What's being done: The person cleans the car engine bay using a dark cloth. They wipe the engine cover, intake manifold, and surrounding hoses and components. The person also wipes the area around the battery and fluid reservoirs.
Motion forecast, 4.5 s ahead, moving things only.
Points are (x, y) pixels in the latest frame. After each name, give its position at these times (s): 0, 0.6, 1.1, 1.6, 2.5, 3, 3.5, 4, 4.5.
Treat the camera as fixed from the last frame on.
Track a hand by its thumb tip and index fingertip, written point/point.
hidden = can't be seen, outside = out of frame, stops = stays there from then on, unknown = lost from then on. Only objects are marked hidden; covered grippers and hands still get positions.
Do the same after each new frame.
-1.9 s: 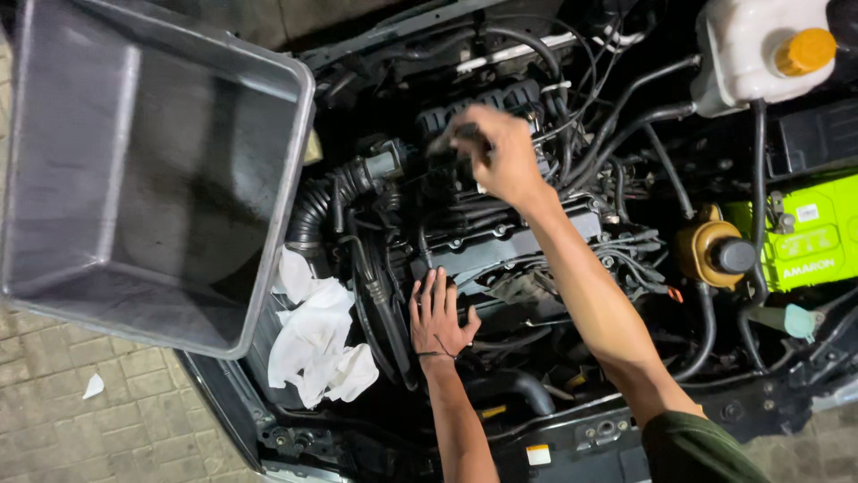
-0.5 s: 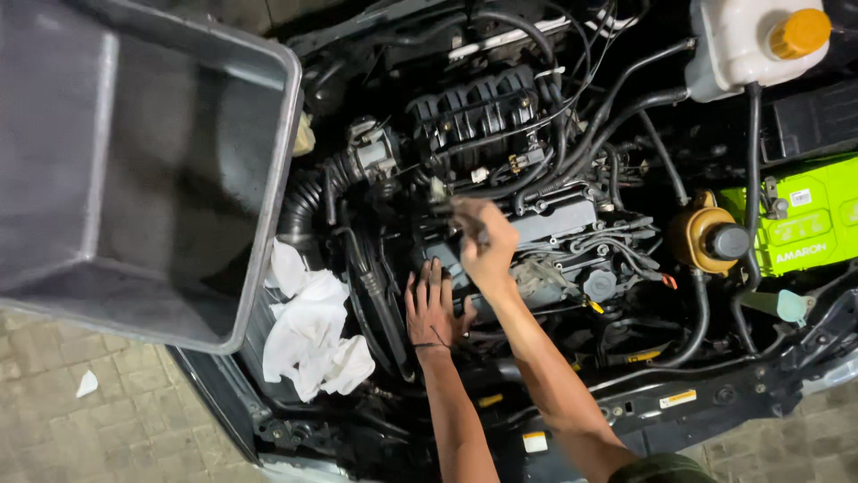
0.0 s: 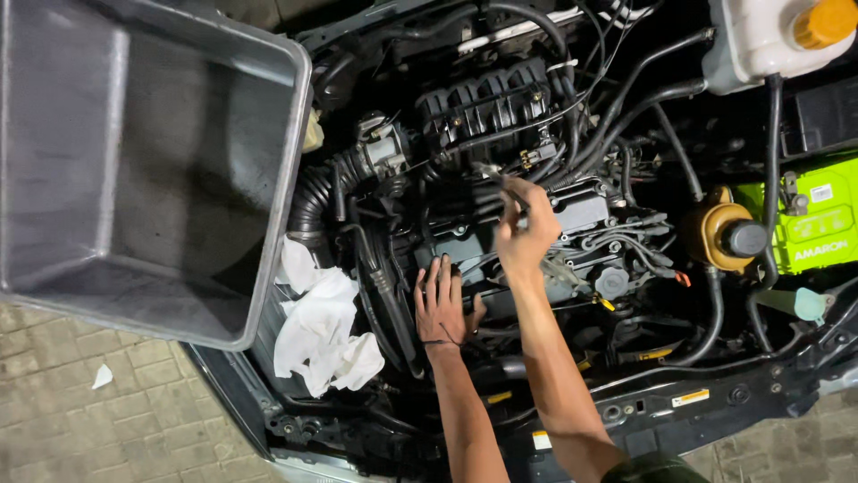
small cleaning brush: (504, 189) (499, 190) (492, 201) (489, 178) (509, 175) (507, 173) (505, 175) (513, 179) (519, 187)
right hand: (504, 187)/(504, 184) (504, 191)/(488, 198) (488, 187)/(486, 183) (493, 185)/(483, 180) (517, 196)/(507, 190) (512, 198)/(509, 176) (509, 190)/(499, 184) (518, 178)/(511, 173) (520, 191)/(521, 185)

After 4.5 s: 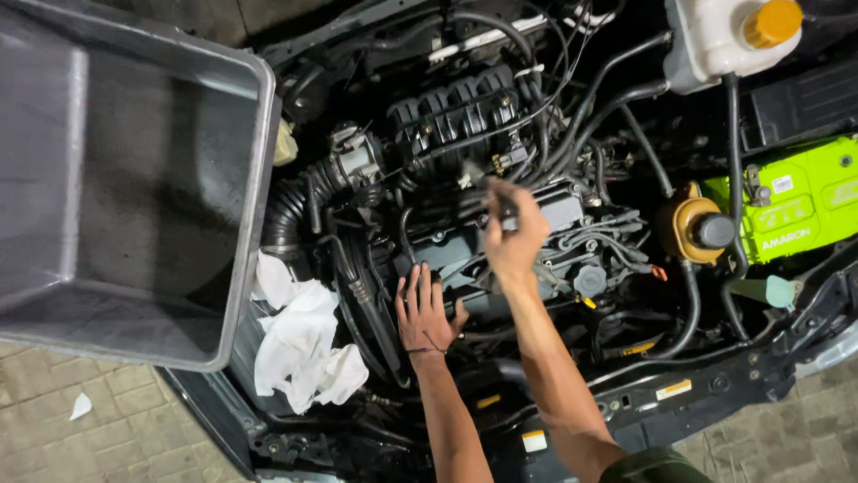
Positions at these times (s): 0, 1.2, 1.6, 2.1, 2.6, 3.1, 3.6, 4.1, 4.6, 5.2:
small cleaning brush: (493, 192) (505, 123) (532, 166) (332, 257) (286, 235) (237, 211) stops
dark grey cloth: (547, 279) (547, 279) (547, 279) (547, 279) (547, 279) (541, 236) (470, 119) (466, 117) (496, 204) (471, 159)
right hand: (491, 196)/(491, 189) (500, 128)/(502, 127) (560, 175)/(561, 172) (379, 282)/(383, 273) (353, 314)/(359, 284) (546, 239)/(562, 237) (456, 127)/(467, 135) (471, 126)/(463, 132) (498, 212)/(500, 212) (456, 159)/(468, 143)

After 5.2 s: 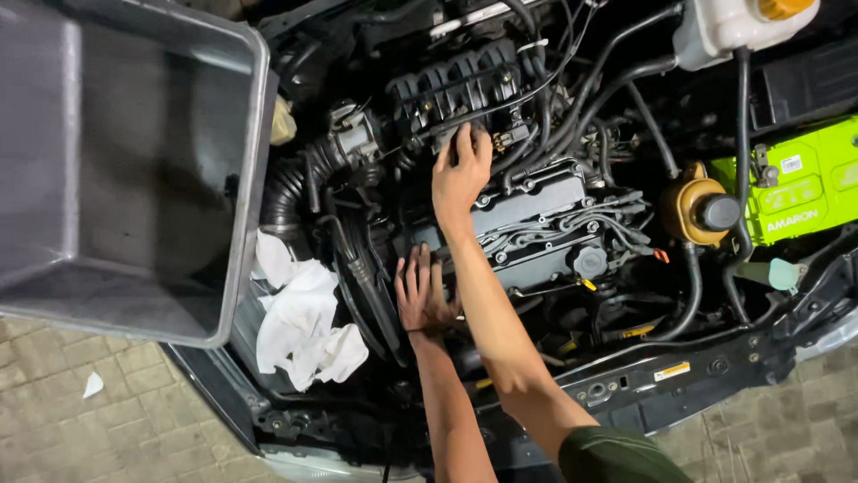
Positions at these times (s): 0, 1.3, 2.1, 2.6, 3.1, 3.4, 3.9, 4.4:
dark grey cloth: (466, 138) (452, 151) (432, 104) (435, 109) (416, 102) (417, 98) (411, 116) (407, 125)
right hand: (453, 139)/(466, 122) (456, 165)/(450, 147) (440, 109)/(447, 121) (444, 114)/(450, 112) (418, 111)/(430, 98) (422, 104)/(424, 101) (409, 117)/(405, 112) (420, 139)/(404, 138)

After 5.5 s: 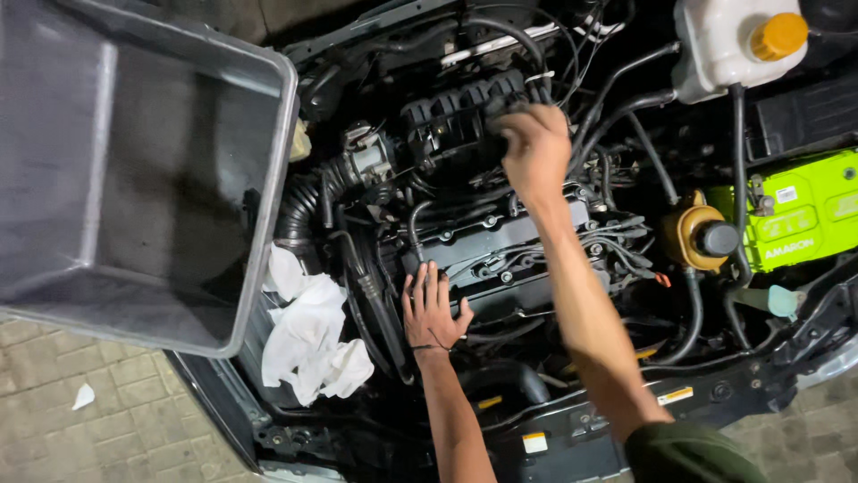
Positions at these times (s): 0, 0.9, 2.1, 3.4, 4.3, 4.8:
dark grey cloth: (499, 121) (483, 179) (496, 179) (487, 163) (458, 174) (463, 167)
left hand: (464, 298)/(445, 275) (443, 295)/(441, 283) (462, 297)/(444, 276) stops
right hand: (503, 127)/(501, 124) (442, 175)/(476, 155) (452, 180)/(473, 162) (473, 177)/(474, 178) (444, 186)/(445, 185) (425, 188)/(442, 188)

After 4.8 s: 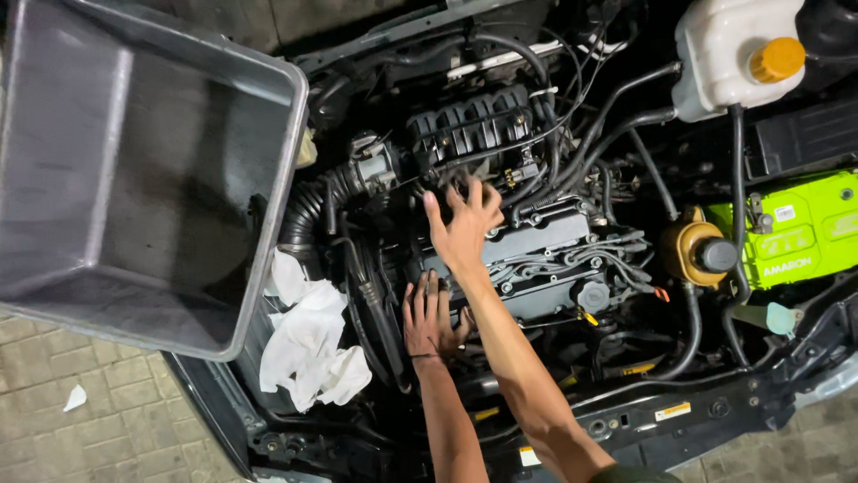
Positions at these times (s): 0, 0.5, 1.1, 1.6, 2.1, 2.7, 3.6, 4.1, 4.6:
dark grey cloth: (464, 178) (469, 177) (464, 177) (454, 179) (449, 184) (461, 177) (455, 183) (463, 179) (552, 158)
right hand: (426, 198)/(443, 198) (406, 207)/(450, 177) (432, 207)/(441, 188) (428, 221)/(434, 203) (428, 225)/(432, 195) (450, 192)/(458, 186) (435, 211)/(454, 203) (441, 199)/(452, 191) (527, 165)/(537, 155)

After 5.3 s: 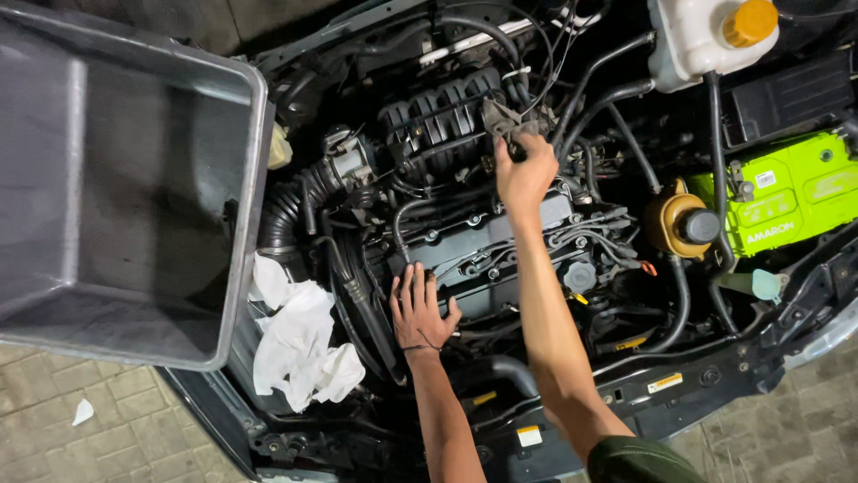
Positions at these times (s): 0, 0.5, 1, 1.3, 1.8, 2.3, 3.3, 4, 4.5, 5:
dark grey cloth: (512, 123) (492, 143) (496, 131) (493, 129) (505, 126) (491, 134) (499, 135) (493, 141) (560, 166) (480, 100)
right hand: (497, 140)/(510, 138) (504, 146)/(504, 156) (500, 143)/(505, 149) (500, 138)/(505, 149) (524, 113)/(524, 116) (489, 112)/(518, 105) (496, 112)/(529, 118) (478, 117)/(519, 131) (567, 155)/(577, 150) (471, 119)/(481, 124)

